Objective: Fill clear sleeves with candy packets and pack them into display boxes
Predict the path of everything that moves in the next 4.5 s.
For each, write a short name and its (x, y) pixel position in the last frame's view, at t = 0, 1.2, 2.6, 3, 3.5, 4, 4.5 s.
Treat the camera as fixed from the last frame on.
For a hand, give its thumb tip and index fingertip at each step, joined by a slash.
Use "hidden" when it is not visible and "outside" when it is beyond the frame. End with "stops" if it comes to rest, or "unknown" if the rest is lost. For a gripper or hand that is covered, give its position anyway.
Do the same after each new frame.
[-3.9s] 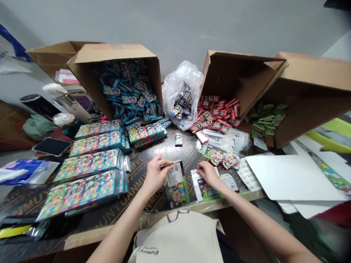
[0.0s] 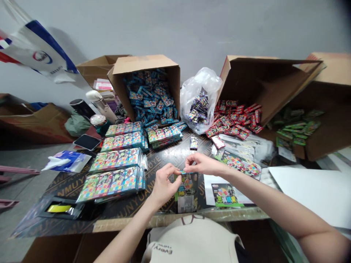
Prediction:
clear sleeve with green printed card: (187, 193) (166, 131) stops
clear sleeve with green printed card: hidden (229, 160) (184, 172) (182, 183) (185, 189) (186, 184) (186, 167)
left hand: (182, 175)/(182, 177) (180, 137)/(173, 126) (178, 160)/(194, 162) (188, 179)/(193, 170) (188, 178)/(192, 173) (183, 170)/(182, 178) (186, 180)/(184, 172)
right hand: (184, 171)/(189, 171) (227, 161)/(226, 157) (198, 151)/(202, 147) (192, 166)/(197, 163) (194, 169)/(194, 149) (191, 166)/(188, 166) (192, 186)/(189, 174)

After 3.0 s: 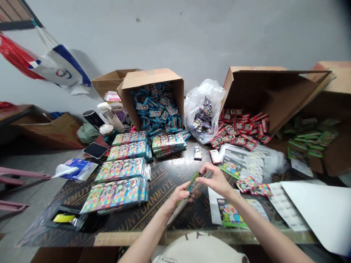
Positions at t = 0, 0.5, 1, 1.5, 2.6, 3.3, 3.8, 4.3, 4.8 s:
clear sleeve with green printed card: (185, 197) (188, 204) (190, 198) (190, 179) (197, 202) (199, 205) (199, 206) (184, 184) (184, 186)
left hand: (191, 195)/(197, 183) (192, 193)/(196, 187) (186, 183)/(185, 193) (189, 194)/(187, 185) (193, 182)/(193, 177) (194, 184)/(195, 186) (196, 191)/(197, 192) (166, 175)/(166, 174) (182, 169)/(182, 151)
right hand: (196, 180)/(201, 176) (198, 184)/(197, 161) (194, 179)/(191, 179) (196, 201)/(193, 187) (205, 177)/(201, 175) (204, 183)/(203, 183) (208, 187)/(203, 183) (194, 181)/(189, 174) (186, 136)/(176, 129)

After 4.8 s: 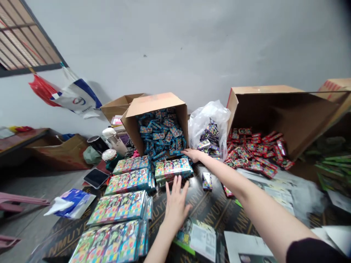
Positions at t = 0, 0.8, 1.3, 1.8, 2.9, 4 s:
clear sleeve with green printed card: (196, 237) (196, 237) (194, 251) outside outside outside
blue candy packet: hidden (205, 175) (216, 184) (202, 209) (202, 227) (222, 228)
blue candy packet: hidden (207, 184) (217, 197) (217, 213) (215, 217) (215, 217)
left hand: (191, 207)/(189, 183) (181, 177)/(179, 161) outside/(205, 226) (206, 218)/(199, 209) (209, 239)/(201, 216) outside/(207, 248)
right hand: (193, 161)/(182, 153) (208, 187)/(206, 171) (224, 191)/(216, 182) (223, 213)/(212, 191) (208, 249)/(191, 223) (226, 244)/(221, 213)

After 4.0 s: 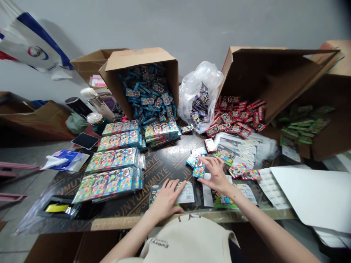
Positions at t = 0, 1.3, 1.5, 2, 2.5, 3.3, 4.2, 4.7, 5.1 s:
clear sleeve with green printed card: (173, 194) (175, 174) (175, 174) (176, 175) (174, 171) (172, 166) (163, 161) stops
blue candy packet: (199, 168) (198, 176) (196, 174) (197, 174) (198, 165) hidden hidden hidden hidden
handful of blue candy packets: hidden hidden hidden hidden hidden hidden (167, 102) (179, 108) (194, 142)
left hand: (183, 211)/(186, 181) (178, 190)/(176, 159) (178, 190)/(177, 160) (177, 191)/(178, 162) (181, 185)/(172, 156) (184, 183)/(172, 151) (179, 172)/(175, 152) (178, 172)/(176, 153) unknown
right hand: (200, 178)/(199, 159) (200, 189)/(193, 162) (199, 189)/(191, 161) (198, 189)/(189, 163) (198, 177)/(199, 152) (193, 179)/(197, 156) (161, 108)/(160, 92) (178, 111)/(172, 99) (189, 126)/(185, 117)

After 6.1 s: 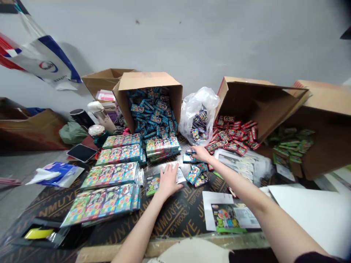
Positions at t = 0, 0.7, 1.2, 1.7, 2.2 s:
clear sleeve with green printed card: (165, 180) (163, 187) (180, 189) (182, 187) (179, 191)
purple candy packet: (201, 180) (194, 186) (204, 181) (195, 184) hidden
purple candy packet: (191, 151) (201, 168) stops
left hand: (183, 184)/(180, 166) (192, 187)/(183, 170) (186, 203)/(185, 173) (186, 199)/(183, 170) (186, 201)/(182, 171)
right hand: (194, 155)/(191, 149) (201, 196)/(195, 174) (208, 194)/(206, 173) (203, 196)/(204, 174) (215, 173)/(211, 154)

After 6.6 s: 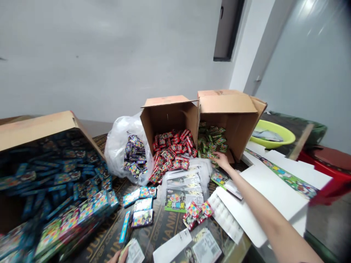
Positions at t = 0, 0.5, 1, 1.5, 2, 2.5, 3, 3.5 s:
green candy packet: (214, 157) outside outside outside hidden hidden hidden hidden
right hand: (213, 159)/(212, 153) outside outside/(143, 257) outside outside/(110, 259) outside/(121, 259) outside (150, 249)/(145, 243)

